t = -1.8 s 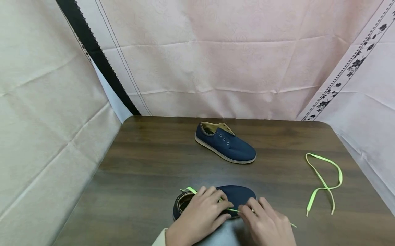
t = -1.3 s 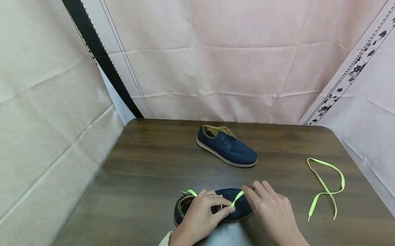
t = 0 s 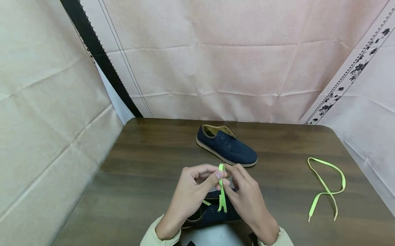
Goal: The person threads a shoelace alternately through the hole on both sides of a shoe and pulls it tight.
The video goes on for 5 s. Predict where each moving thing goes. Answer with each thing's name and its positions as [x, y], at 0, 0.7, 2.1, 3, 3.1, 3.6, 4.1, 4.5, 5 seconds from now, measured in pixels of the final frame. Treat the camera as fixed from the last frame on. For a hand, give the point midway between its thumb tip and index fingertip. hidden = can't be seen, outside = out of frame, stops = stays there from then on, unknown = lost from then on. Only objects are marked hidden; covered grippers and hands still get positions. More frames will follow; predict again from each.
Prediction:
neon green shoelace: [222, 189] [225, 192] [225, 203] [224, 202] [224, 202] [224, 202] [224, 201] [225, 200] [222, 197]
left hand: [224, 174] [228, 171] [211, 197] [211, 193] [211, 193] [213, 194] [214, 198] [213, 199] [205, 199]
right hand: [218, 174] [223, 165] [216, 184] [213, 190] [213, 190] [214, 190] [214, 187] [213, 186] [214, 184]

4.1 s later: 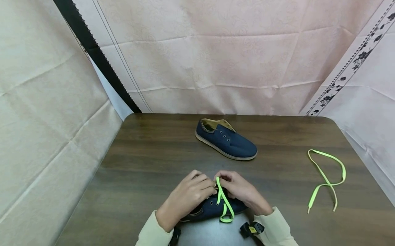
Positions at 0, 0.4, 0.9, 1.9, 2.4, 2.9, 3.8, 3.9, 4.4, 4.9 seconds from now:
neon green shoelace: [223, 196] [224, 195] [221, 192] [210, 192] [203, 190] [203, 191] [199, 188] [199, 188] [210, 183] [219, 183]
left hand: [214, 193] [212, 194] [203, 195] [179, 203] [171, 188] [169, 180] [175, 187] [181, 190] [206, 196] [213, 183]
right hand: [213, 182] [213, 180] [213, 179] [213, 184] [217, 179] [214, 197] [204, 203] [202, 202] [206, 178] [223, 170]

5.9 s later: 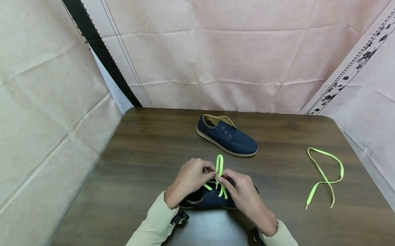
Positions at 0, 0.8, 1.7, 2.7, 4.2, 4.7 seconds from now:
neon green shoelace: [219, 178] [216, 182] [216, 183] [216, 182] [215, 195] [214, 196]
left hand: [216, 174] [209, 197] [211, 197] [213, 198] [206, 228] [201, 234]
right hand: [216, 180] [211, 187] [212, 188] [213, 190] [216, 184] [216, 190]

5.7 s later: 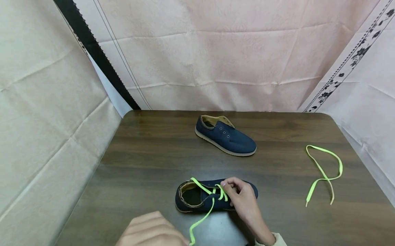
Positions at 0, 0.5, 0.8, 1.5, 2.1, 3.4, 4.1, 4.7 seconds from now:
left hand: [188, 244] [188, 227] [185, 221] [195, 197] [193, 174] [201, 172] [208, 184] [209, 184]
right hand: [219, 184] [222, 187] [219, 195] [222, 188] [223, 187] [213, 168] [212, 175] [220, 181]

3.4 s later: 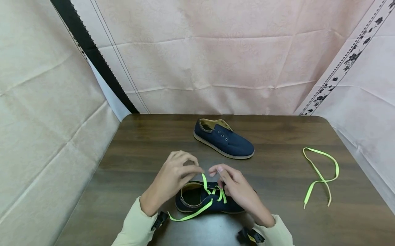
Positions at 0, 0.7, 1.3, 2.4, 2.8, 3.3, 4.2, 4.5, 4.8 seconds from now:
left hand: [200, 174] [207, 186] [208, 186] [209, 179] [209, 180] [207, 180] [208, 177] [204, 171] [198, 162]
right hand: [212, 170] [211, 178] [219, 183] [214, 192] [210, 189] [208, 190] [211, 190] [209, 193] [210, 194]

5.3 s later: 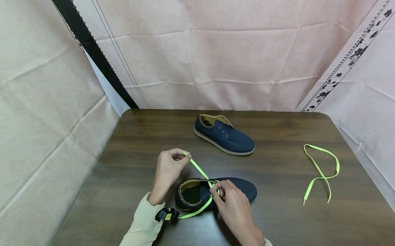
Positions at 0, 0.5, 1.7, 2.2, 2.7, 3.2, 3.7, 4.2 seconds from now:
left hand: [189, 157] [188, 165] [208, 177] [210, 177] [206, 171] [210, 179] [207, 172] [203, 166]
right hand: [210, 193] [228, 188] [235, 193] stops

